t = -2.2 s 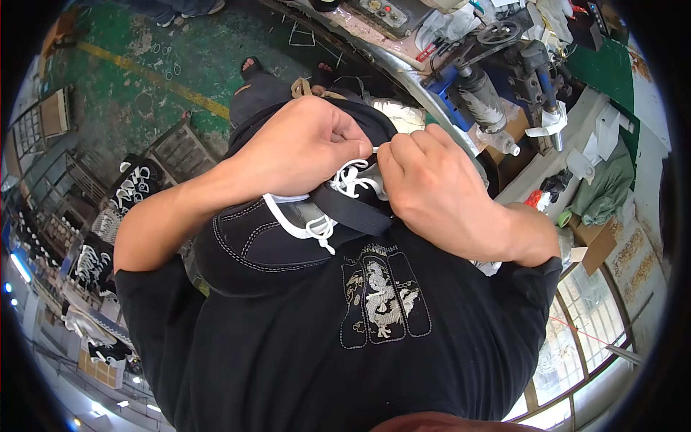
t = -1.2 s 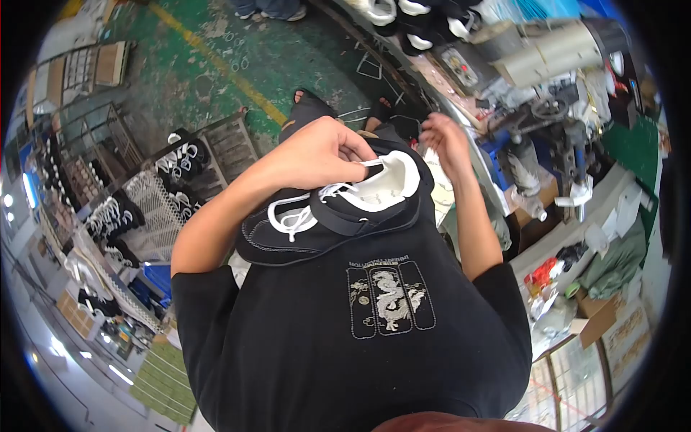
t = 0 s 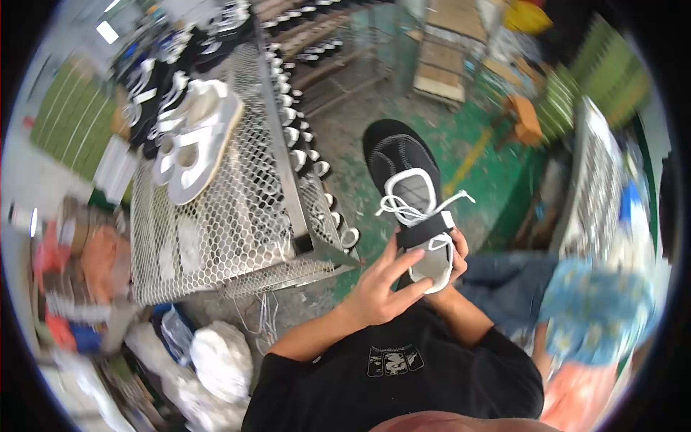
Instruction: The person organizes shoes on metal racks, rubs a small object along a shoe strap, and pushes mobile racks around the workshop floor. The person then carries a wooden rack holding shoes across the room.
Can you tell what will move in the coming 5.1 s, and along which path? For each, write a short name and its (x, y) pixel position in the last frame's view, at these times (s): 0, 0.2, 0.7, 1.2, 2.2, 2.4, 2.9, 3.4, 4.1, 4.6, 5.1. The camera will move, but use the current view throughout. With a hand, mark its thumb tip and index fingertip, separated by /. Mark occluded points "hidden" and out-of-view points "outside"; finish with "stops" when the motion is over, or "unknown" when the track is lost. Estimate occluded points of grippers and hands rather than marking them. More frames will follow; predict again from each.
black shoe with strap and white laces: (410, 202) (391, 123) (234, 41) (169, 75) (162, 83) stops
bunch of black shoes with white trim: hidden hidden hidden hidden (265, 68) (265, 68) (265, 68) hidden hidden (291, 46) (266, 1)
bunch of black shoes with white trim: hidden hidden hidden hidden (305, 44) (305, 44) (305, 44) hidden hidden (308, 34) outside
left hand: (419, 287)/(428, 277) (434, 192)/(437, 172) (359, 167)/(351, 160) (302, 215)/(299, 216) (336, 96)/(332, 99) (325, 82)/(321, 85) (283, 58)/(276, 57) (273, 65)/(267, 64) (286, 60)/(283, 63) (297, 29)/(296, 39) outside
right hand: (405, 253)/(448, 246) (402, 186)/(434, 151) (261, 41)/(268, 29) (188, 75)/(192, 49) (398, 110)/(400, 109) (378, 96)/(380, 96) (329, 47)/(328, 45) (306, 41)/(304, 39) (303, 44)/(303, 43) (310, 28)/(312, 30) outside

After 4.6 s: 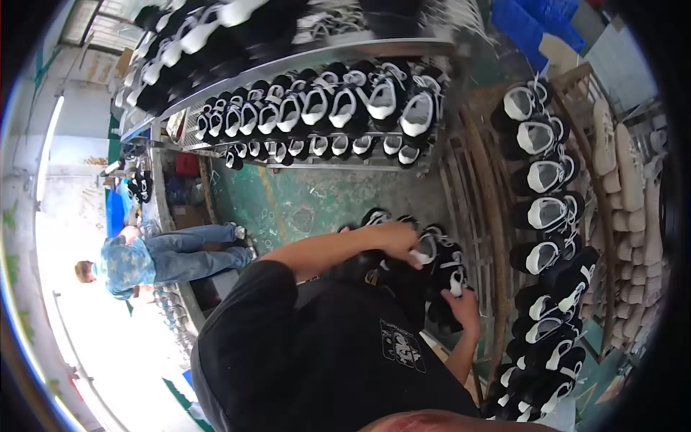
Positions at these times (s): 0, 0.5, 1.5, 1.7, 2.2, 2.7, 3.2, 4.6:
bunch of black shoes with white trim: (391, 238) (131, 240) hidden hidden (88, 13) (78, 51) hidden hidden
bunch of black shoes with white trim: (448, 279) (211, 275) hidden outside outside outside hidden hidden
left hand: (416, 270)/(410, 255) (131, 291)/(124, 274) outside outside outside outside (118, 261)/(123, 251) (143, 227)/(154, 221)
right hand: (444, 292)/(452, 292) (216, 370)/(211, 355) outside outside outside (117, 57)/(133, 47) (169, 252)/(172, 249) (129, 198)/(137, 198)

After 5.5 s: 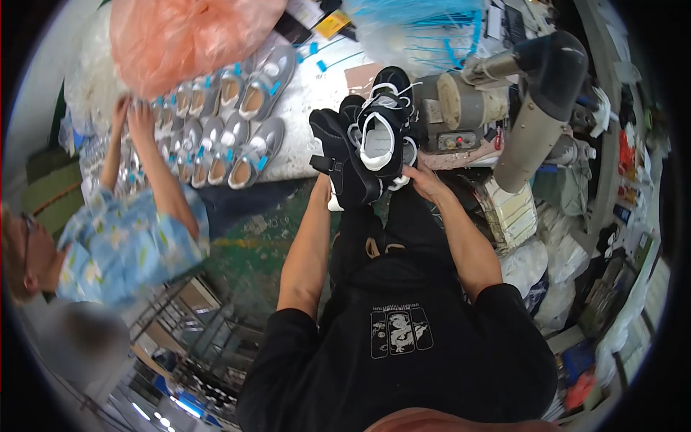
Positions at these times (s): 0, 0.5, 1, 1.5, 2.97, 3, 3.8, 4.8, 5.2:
stacked pile of black shoes: (365, 140) (290, 235) (218, 317) (210, 348) hidden hidden hidden (230, 372) (230, 372)
low brown slatted shoe rack: outside outside outside outside outside outside outside (242, 375) (227, 402)
left hand: (340, 137)/(355, 142) (268, 235)/(285, 227) (225, 321)/(230, 310) (221, 348)/(223, 340) (245, 371)/(247, 367) (245, 371)/(247, 367) (239, 367)/(242, 368) (261, 400)/(261, 395) (261, 398)/(261, 393)
right hand: (400, 167)/(402, 143) (335, 251)/(329, 224) (236, 307)/(232, 289) (206, 343)/(208, 332) (228, 362)/(230, 355) (227, 362)/(229, 355) (224, 361)/(223, 361) (179, 383)/(179, 384) (218, 380)/(220, 376)

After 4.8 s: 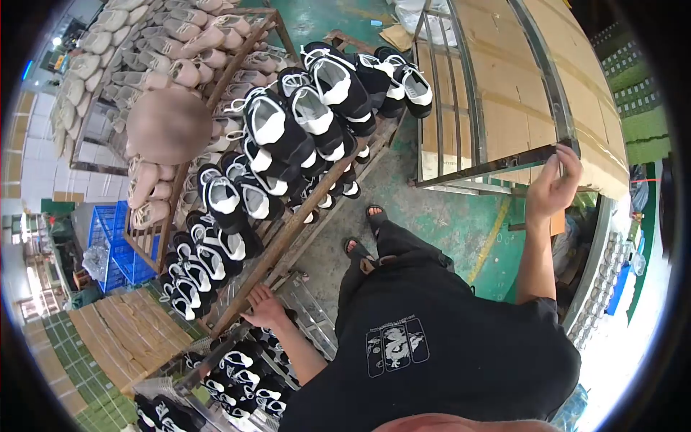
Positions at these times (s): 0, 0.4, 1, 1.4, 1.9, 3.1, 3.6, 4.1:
low brown slatted shoe rack: (302, 216) (294, 214) (322, 171) (328, 91) (331, 30) outside outside outside
left hand: (242, 305)/(247, 287) (241, 291)/(247, 274) (304, 219)/(313, 212) (262, 182)/(259, 180) (288, 79)/(278, 87) outside outside outside
right hand: (539, 155)/(541, 148) (351, 187)/(350, 183) (364, 101)/(375, 90) (380, 36)/(386, 36) (377, 52)/(386, 54) outside outside outside

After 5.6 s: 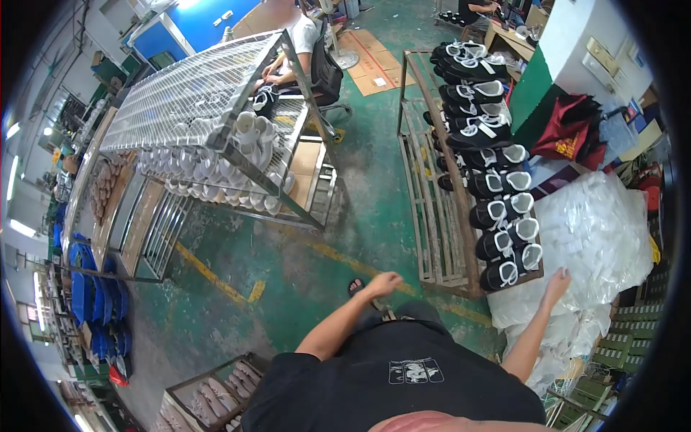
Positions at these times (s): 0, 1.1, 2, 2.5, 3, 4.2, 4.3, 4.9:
steel rack with white mesh top: (221, 124) (222, 110) (213, 135) (229, 57) (226, 62) (209, 87) (209, 85) (212, 77)
left hand: (401, 281)/(400, 279) (249, 164)/(226, 163) (235, 201)/(228, 206) (232, 98)/(215, 101) (234, 93)/(227, 102) (240, 142)/(230, 152) (241, 139)/(230, 149) (228, 92)/(222, 103)
right hand: (558, 267)/(563, 264) (320, 71)/(309, 77) outside (281, 44)/(273, 37) (282, 50)/(269, 42) (286, 74)/(282, 72) (285, 71)/(282, 69) (289, 78)/(283, 74)

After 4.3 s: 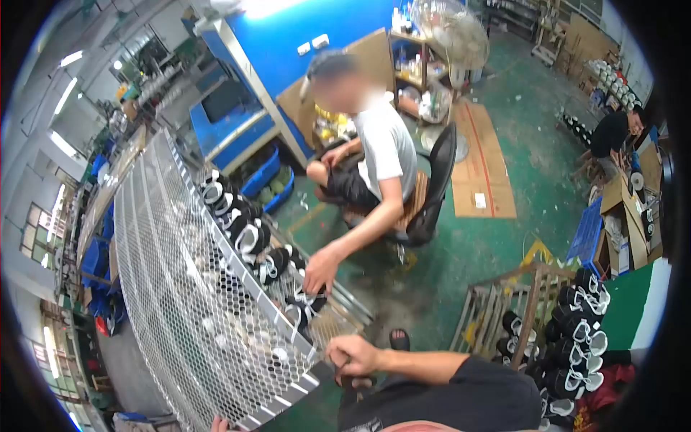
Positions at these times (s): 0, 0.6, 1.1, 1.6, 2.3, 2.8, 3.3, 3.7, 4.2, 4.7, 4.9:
steel rack with white mesh top: (211, 300) (210, 306) (273, 254) stops
left hand: (246, 428)/(234, 427) (226, 430)/(220, 420) outside outside outside unknown
right hand: (332, 373)/(332, 354) (337, 372)/(331, 354) (344, 355)/(339, 335) (327, 424)/(332, 419) outside outside unknown

